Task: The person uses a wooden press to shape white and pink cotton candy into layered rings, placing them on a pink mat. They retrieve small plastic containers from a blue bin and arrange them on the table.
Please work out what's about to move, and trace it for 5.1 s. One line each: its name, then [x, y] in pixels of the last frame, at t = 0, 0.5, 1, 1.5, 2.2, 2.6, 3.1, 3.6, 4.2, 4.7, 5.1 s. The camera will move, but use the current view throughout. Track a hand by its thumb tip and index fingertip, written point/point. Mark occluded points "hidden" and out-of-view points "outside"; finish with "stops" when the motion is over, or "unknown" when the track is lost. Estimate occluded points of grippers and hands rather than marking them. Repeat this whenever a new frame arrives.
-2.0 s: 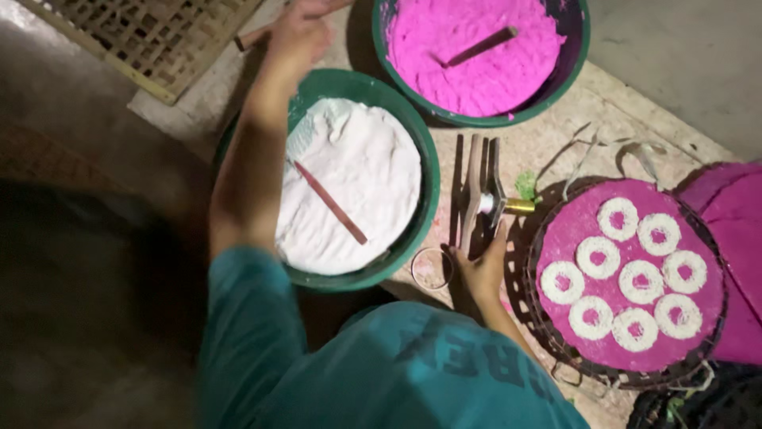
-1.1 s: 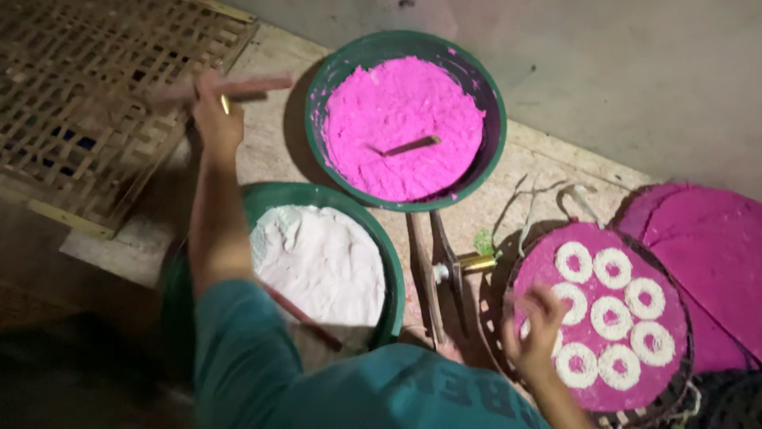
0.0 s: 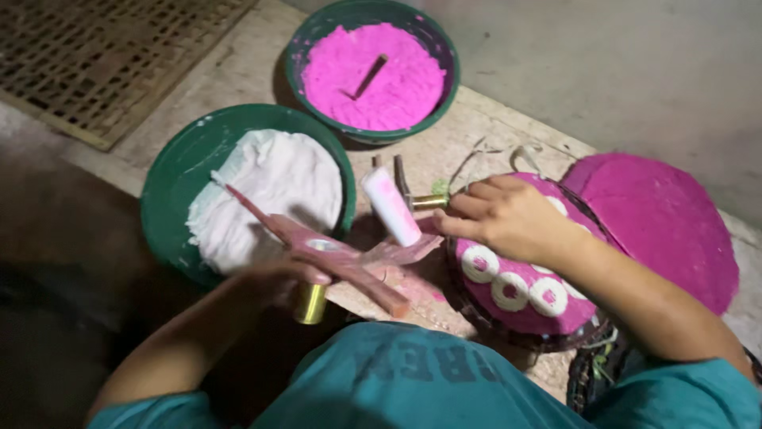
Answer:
reddish wooden dough press with brass nozzle: [345, 256] [266, 121] [315, 65] [330, 65] [352, 76] [375, 113] [361, 96] [351, 94] [349, 80] [341, 73] [354, 92]
long dark wooden spatula: [369, 77] [423, 87] [417, 60] [403, 96] [437, 87] [459, 77] [480, 47] [476, 52] [484, 44] [469, 51] [470, 84]
left hand: [321, 270]/[360, 259] [291, 147]/[297, 141] [335, 87]/[339, 89] [349, 83]/[352, 81] [374, 92]/[356, 65] [384, 127]/[381, 108] [378, 120]/[375, 97] [366, 105]/[357, 73] [369, 86]/[355, 46] [359, 69]/[346, 41] [369, 88]/[361, 70]
right hand: [464, 232]/[440, 222] [380, 107]/[391, 100] [436, 72]/[432, 65] [405, 103]/[400, 89] [453, 99]/[437, 90] [405, 105]/[390, 91] [444, 69]/[432, 67] [450, 78]/[434, 74] [449, 63]/[439, 64] [448, 60]/[446, 63] [442, 90]/[435, 84]

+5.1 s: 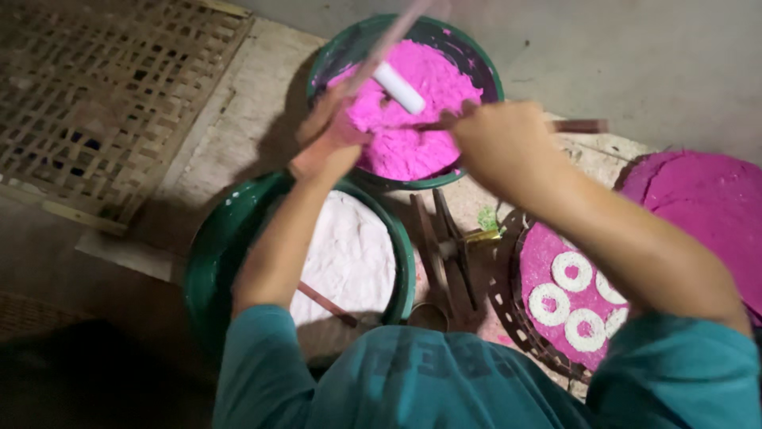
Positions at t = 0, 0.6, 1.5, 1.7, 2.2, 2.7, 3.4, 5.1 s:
reddish wooden dough press with brass nozzle: [351, 113] [373, 100] [353, 27] [308, 38] [502, 245] [489, 274] [577, 292] [567, 284]
long dark wooden spatula: [500, 125] [467, 93] [434, 131] [465, 161] [414, 184] stops
left hand: [368, 109]/[357, 87] [383, 97]/[369, 63] [369, 62]/[346, 32] [335, 53]/[329, 50] [492, 266]/[508, 255] [538, 294]/[554, 274] [513, 198]/[537, 211] [521, 192]/[547, 214]
right hand: [463, 126]/[452, 115] [429, 107]/[415, 99] [424, 125]/[415, 102] [443, 128]/[436, 111] [644, 206]/[682, 125] [512, 314]/[524, 277] [636, 338]/[598, 363] [614, 318]/[582, 332]

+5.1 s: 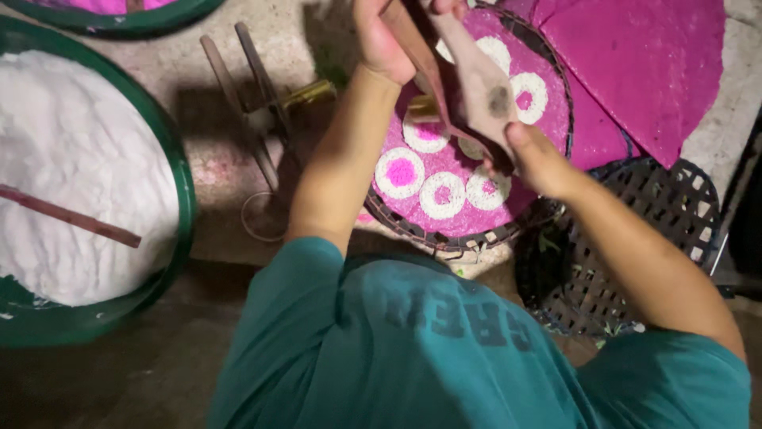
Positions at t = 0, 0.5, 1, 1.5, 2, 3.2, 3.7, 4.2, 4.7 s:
reddish wooden dough press with brass nozzle: [467, 98] [438, 80] [451, 107] [490, 128] [478, 124] [480, 91] [465, 88] [484, 100] [462, 100]
right hand: [521, 118]/[486, 146] [482, 105]/[478, 135] [497, 131]/[468, 165] [527, 164]/[510, 169] [516, 157]/[495, 158] [514, 125]/[501, 144] [493, 123]/[482, 134] [510, 131]/[504, 149] [484, 132]/[485, 145]

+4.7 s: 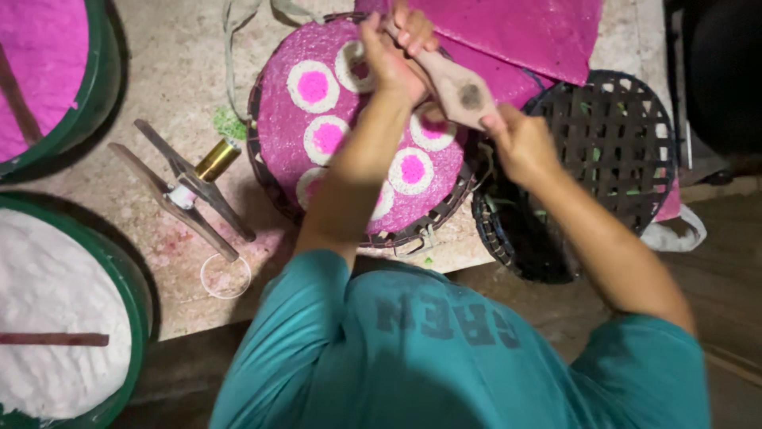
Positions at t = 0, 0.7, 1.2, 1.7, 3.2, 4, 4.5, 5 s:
reddish wooden dough press with brass nozzle: [455, 91] [402, 281] [275, 239] outside outside outside [1, 4] [90, 21]
long dark wooden spatula: [14, 98] [14, 98] [14, 98] outside outside outside [229, 24] outside
left hand: [376, 7]/[401, 22] [434, 265]/[449, 247] [291, 239]/[314, 246] [48, 111]/[56, 101] outside/[2, 80] [40, 22]/outside [58, 4]/outside [138, 68]/[49, 4]
right hand: [487, 117]/[497, 130] [465, 279]/[435, 198] [445, 218]/[443, 176] outside outside outside [187, 29]/outside outside

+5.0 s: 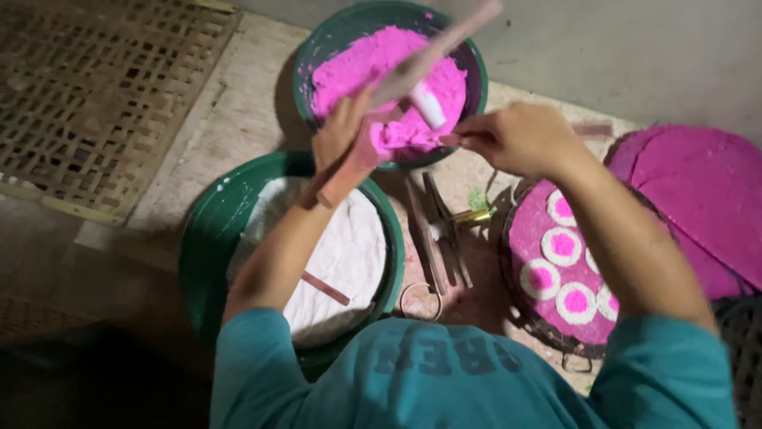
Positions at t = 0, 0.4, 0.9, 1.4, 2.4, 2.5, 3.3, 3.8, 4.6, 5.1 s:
reddish wooden dough press with brass nozzle: [381, 117] [382, 123] [382, 125] [359, 90] [472, 201] [492, 216] [641, 276] [716, 323] [598, 289] [643, 287]
long dark wooden spatula: [512, 136] [522, 129] [519, 140] [448, 182] [494, 118] stops
round woven tray with pink mat and dough rings: [589, 260] [589, 260] [589, 260] [589, 260] [589, 260] [589, 260] [589, 260] [509, 249] [706, 299] [706, 299]
left hand: [383, 150]/[370, 100] [382, 147]/[384, 119] [388, 146]/[384, 120] [376, 109]/[351, 69] [444, 237]/[449, 213] [478, 231]/[482, 206] [575, 276]/[598, 263] [449, 184]/[452, 183] [516, 194]/[565, 195] [583, 182]/[599, 195]
right hand: [455, 143]/[450, 133] [471, 153]/[454, 132] [458, 152]/[451, 133] [442, 173]/[429, 138] [585, 148]/[620, 70] [581, 199]/[631, 120] [657, 360]/[608, 315] [650, 377]/[627, 335] [640, 337]/[576, 332] [665, 328]/[638, 339]

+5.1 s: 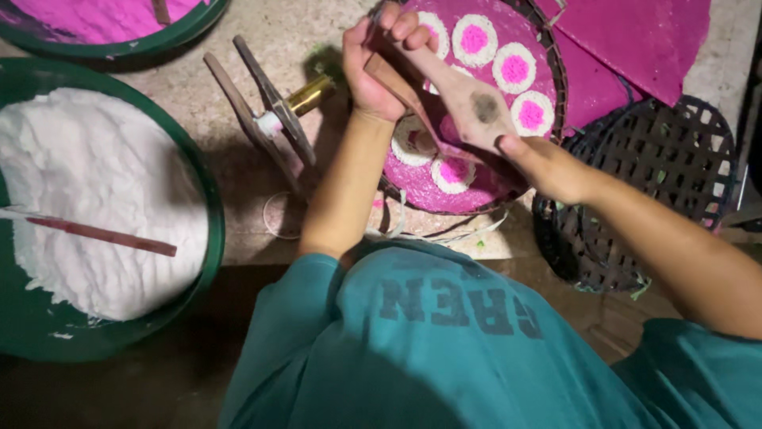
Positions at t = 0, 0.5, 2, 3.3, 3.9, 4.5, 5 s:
reddish wooden dough press with brass nozzle: [462, 113] [458, 114] outside outside stops
round woven tray with pink mat and dough rings: [458, 101] [458, 101] [458, 101] [405, 56] [399, 97] outside [517, 43]
left hand: [363, 22]/[387, 29] [364, 27]/[387, 39] [296, 127]/[306, 112] [323, 187]/[314, 168] [227, 174]/[236, 165] [324, 29]/[347, 9] unknown
right hand: [511, 142]/[503, 163] [492, 149]/[492, 163] [441, 18]/outside outside outside/[536, 11] outside outside

